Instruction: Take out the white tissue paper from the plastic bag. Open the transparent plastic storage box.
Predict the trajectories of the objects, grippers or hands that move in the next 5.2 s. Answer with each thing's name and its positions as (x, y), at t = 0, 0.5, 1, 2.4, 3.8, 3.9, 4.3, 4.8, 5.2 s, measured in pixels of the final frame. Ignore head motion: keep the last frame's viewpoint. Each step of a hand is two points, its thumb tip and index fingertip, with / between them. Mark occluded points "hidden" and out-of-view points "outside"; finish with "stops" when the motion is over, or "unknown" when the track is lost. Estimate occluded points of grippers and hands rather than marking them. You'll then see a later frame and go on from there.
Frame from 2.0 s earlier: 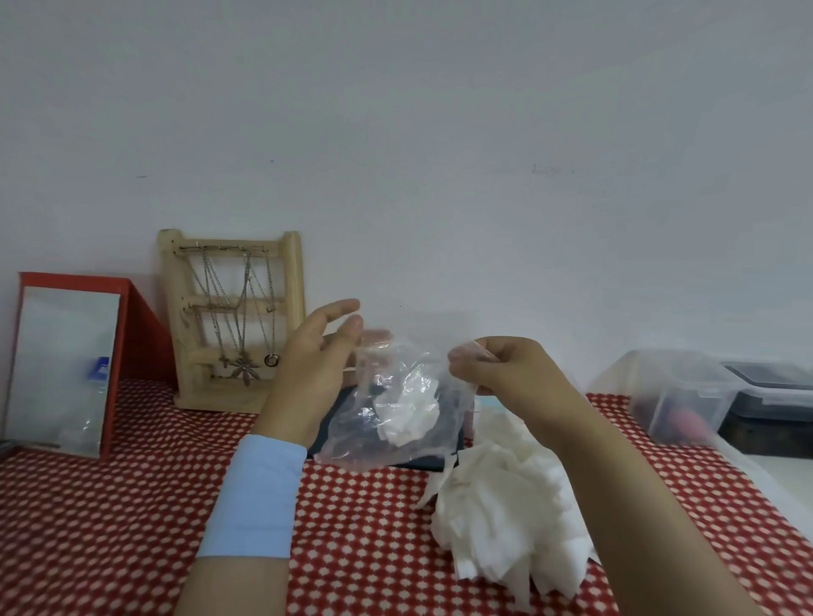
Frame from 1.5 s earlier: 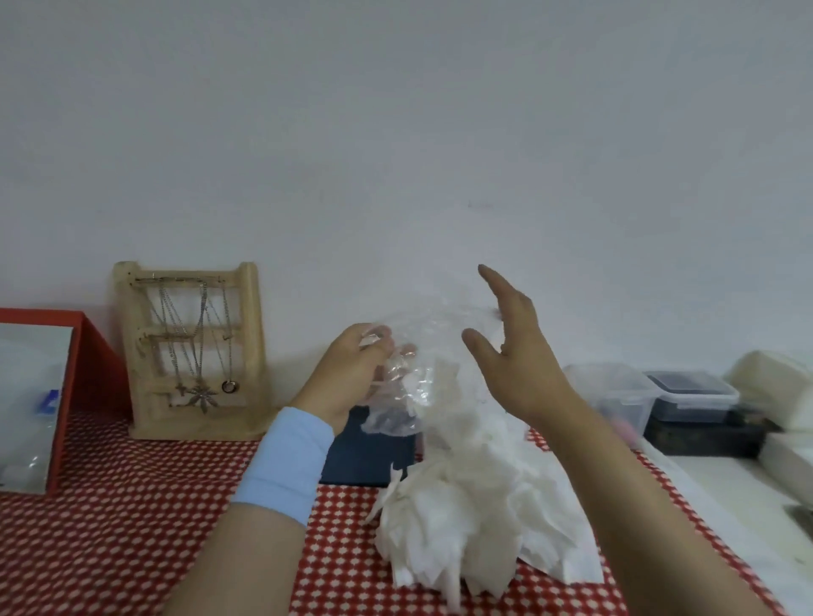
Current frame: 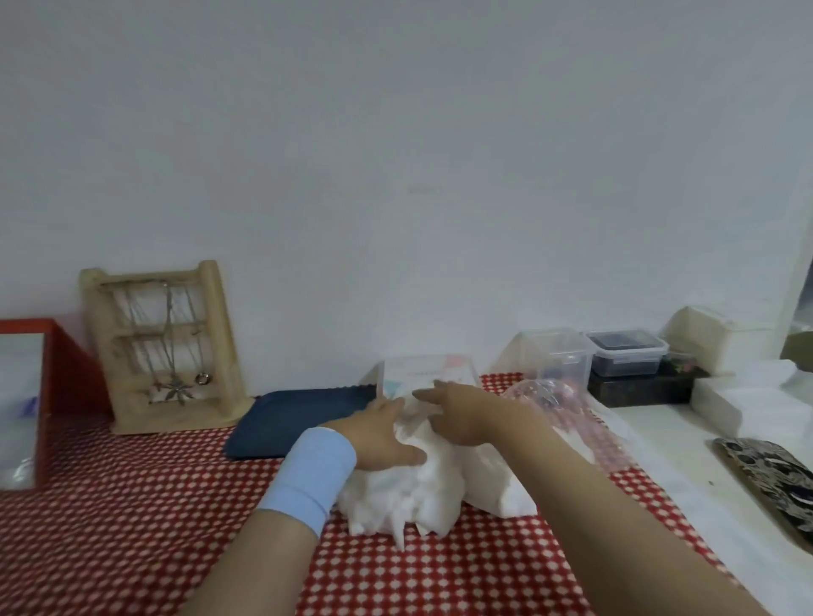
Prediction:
pile of white tissues: (429, 472) (431, 491) (430, 477) (422, 485) stops
small clump of white tissues: hidden (364, 531) (333, 567) stops
stack of folded white tissues: hidden hidden hidden hidden hidden hidden (385, 401) (382, 373) (382, 372)
left hand: (427, 454)/(406, 394) (416, 524)/(416, 456) (402, 472)/(397, 385) (407, 405)/(403, 358) (378, 372)/(389, 372) (374, 380)/(386, 378) (383, 386)/(387, 382) (376, 383)/(376, 377) (370, 393)/(372, 383)
right hand: (437, 416)/(416, 390) (408, 450)/(397, 459) (414, 408)/(406, 413) (427, 362)/(434, 358) (391, 383)/(430, 396) (383, 416)/(419, 417) (386, 380)/(389, 383) (385, 369)/(385, 371) (395, 351)/(391, 360)

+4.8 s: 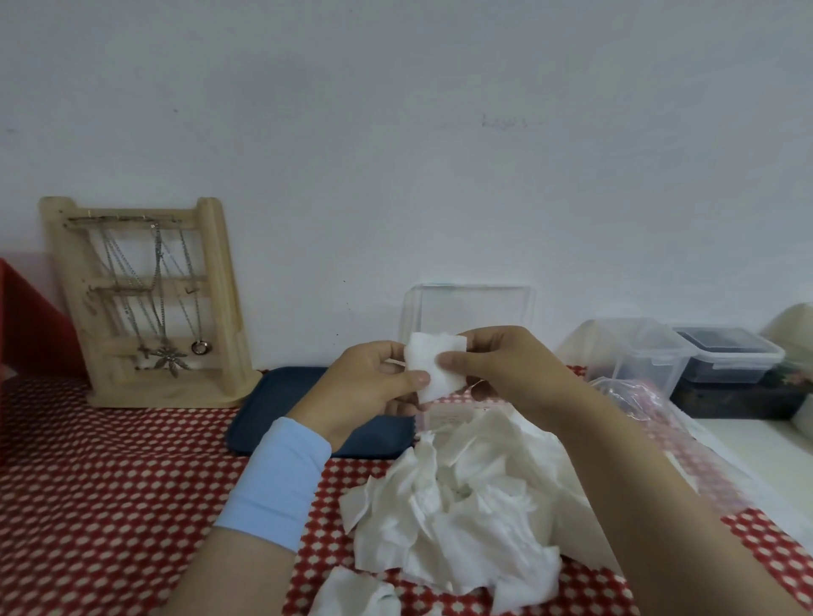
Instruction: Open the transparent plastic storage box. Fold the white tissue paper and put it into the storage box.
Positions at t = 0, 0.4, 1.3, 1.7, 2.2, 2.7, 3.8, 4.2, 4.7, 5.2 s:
stack of folded white tissues: (436, 365) (434, 363) (446, 390) (441, 379) (399, 360) (423, 363) (406, 363) (414, 371) (415, 364) (411, 362)
left hand: (427, 377)/(426, 368) (417, 389)/(418, 375) (437, 379)/(446, 390) (433, 393)/(439, 381) (392, 356)/(402, 358) (415, 351)/(428, 361) (402, 358)/(408, 358) (409, 366)/(418, 367) (438, 380)/(435, 366) (405, 352)/(419, 358)
right hand: (441, 361)/(439, 362) (454, 336)/(445, 347) (438, 373)/(444, 365) (438, 351)/(445, 324) (448, 416)/(452, 425) (438, 354)/(449, 358) (470, 472)/(451, 445) (454, 383)/(457, 386) (432, 371)/(448, 377) (459, 344)/(466, 355)

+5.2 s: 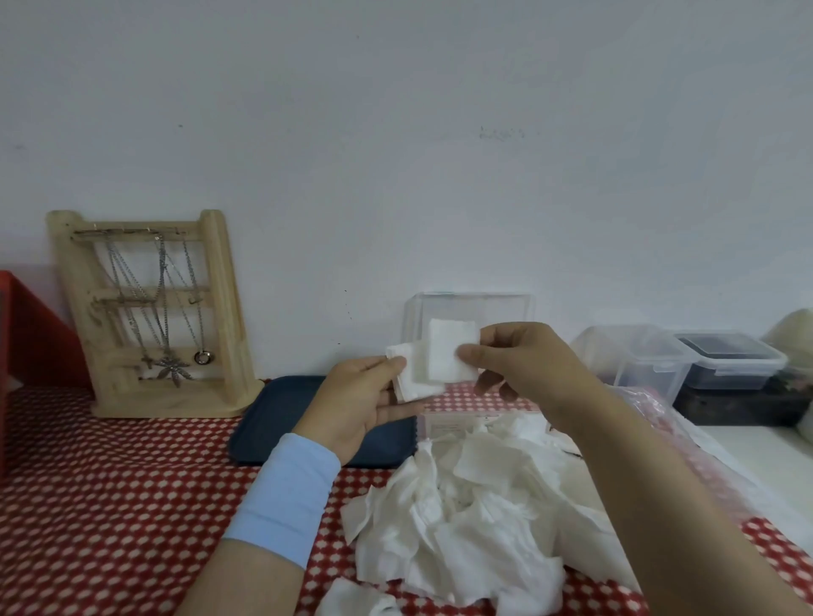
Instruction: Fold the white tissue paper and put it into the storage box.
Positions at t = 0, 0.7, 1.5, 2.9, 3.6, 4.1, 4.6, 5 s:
stack of folded white tissues: (412, 371) (431, 377) (417, 380) (432, 372) (439, 381) (455, 362) (459, 393) (425, 388)
left hand: (406, 361)/(420, 367) (436, 374)/(437, 376) (418, 371)/(426, 375) (416, 358)/(431, 364) (436, 390)/(446, 372) (422, 361)/(406, 335) (407, 381)/(421, 378) (412, 362)/(419, 361)
right hand: (459, 352)/(466, 363) (434, 375)/(448, 350) (455, 383)/(459, 379) (452, 330)/(456, 355) (436, 359)/(442, 317) (458, 359)/(460, 359) (462, 377)/(467, 368) (450, 349)/(451, 375)

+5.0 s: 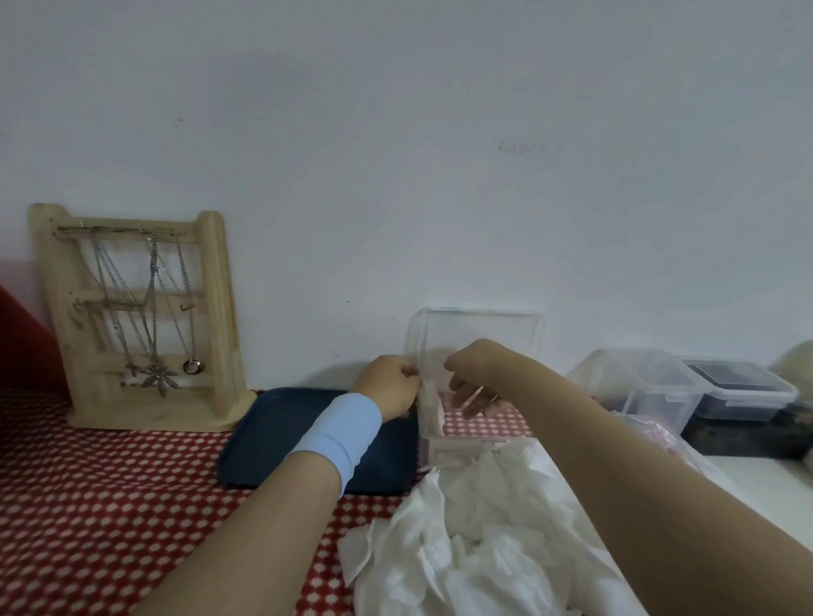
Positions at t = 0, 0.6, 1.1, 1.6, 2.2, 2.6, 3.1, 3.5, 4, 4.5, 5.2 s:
stack of folded white tissues: hidden hidden (432, 457) (421, 418) (392, 406) (409, 409) (439, 425) (439, 426) (427, 426) (393, 400) (437, 414)
left hand: (415, 380)/(421, 378) (426, 382)/(429, 372) (415, 420)/(424, 418) (418, 412)/(419, 404) (390, 406)/(395, 402) (404, 406)/(412, 409) (428, 412)/(439, 421) (430, 413)/(439, 430) (424, 442)/(429, 421) (386, 394)/(391, 394) (416, 399)/(436, 408)
right hand: (455, 368)/(454, 395) (458, 381)/(447, 382) (447, 444)/(445, 446) (424, 407)/(423, 417) (438, 491)/(413, 487) (457, 417)/(454, 428) (446, 404)/(447, 413) (436, 399)/(443, 405) (435, 405)/(434, 381) (448, 465)/(449, 458) (419, 411)/(450, 416)

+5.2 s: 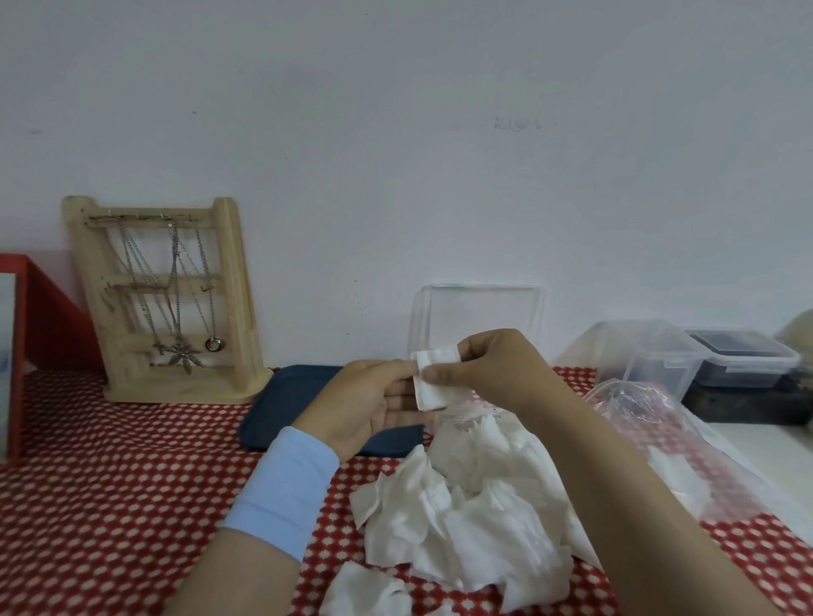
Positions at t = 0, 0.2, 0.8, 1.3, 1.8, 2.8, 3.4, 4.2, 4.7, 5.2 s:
stack of folded white tissues: (438, 377) (437, 378) (392, 370) (370, 371) (396, 378) (430, 372) (421, 372) (422, 397) (432, 383) (383, 373)
left hand: (418, 364)/(438, 374) (417, 366)/(437, 376) (386, 385)/(393, 368) (362, 363)/(366, 365) (393, 354)/(404, 363) (399, 335)/(423, 360) (399, 355)/(411, 364) (412, 366)/(417, 379) (433, 376)/(435, 375) (377, 366)/(379, 359)
right hand: (421, 374)/(450, 378) (418, 373)/(447, 379) (423, 370)/(425, 376) (356, 497)/(363, 484) (425, 363)/(417, 377) (430, 365)/(434, 349) (428, 369)/(445, 360) (446, 359)/(440, 353) (429, 368)/(428, 332) (403, 517)/(376, 477)

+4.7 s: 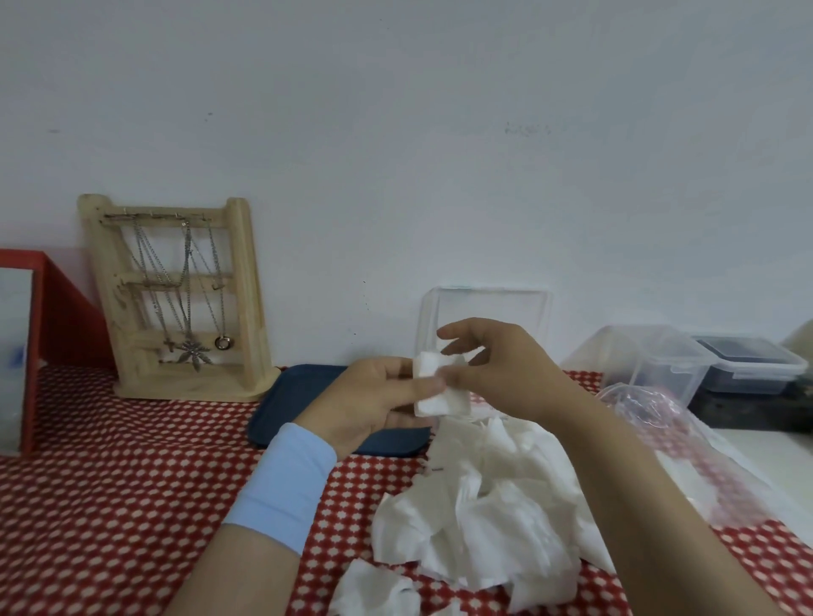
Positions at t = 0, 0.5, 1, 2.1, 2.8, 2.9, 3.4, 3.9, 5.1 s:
stack of folded white tissues: (441, 384) (391, 374) (417, 373) (417, 378) (387, 375) (391, 376) (429, 397) (418, 375) (434, 363)
left hand: (442, 377)/(443, 376) (385, 366)/(387, 360) (414, 362)/(418, 364) (404, 355)/(412, 366) (378, 355)/(384, 365) (390, 356)/(396, 369) (422, 362)/(432, 380) (414, 374)/(422, 371) (424, 359)/(420, 360)
right hand: (438, 369)/(438, 333) (411, 516)/(384, 477) (435, 372)/(439, 372) (419, 359)/(434, 348) (386, 433)/(383, 433) (411, 390)/(406, 392) (423, 385)/(423, 360) (451, 333)/(453, 341) (452, 357)/(439, 362)

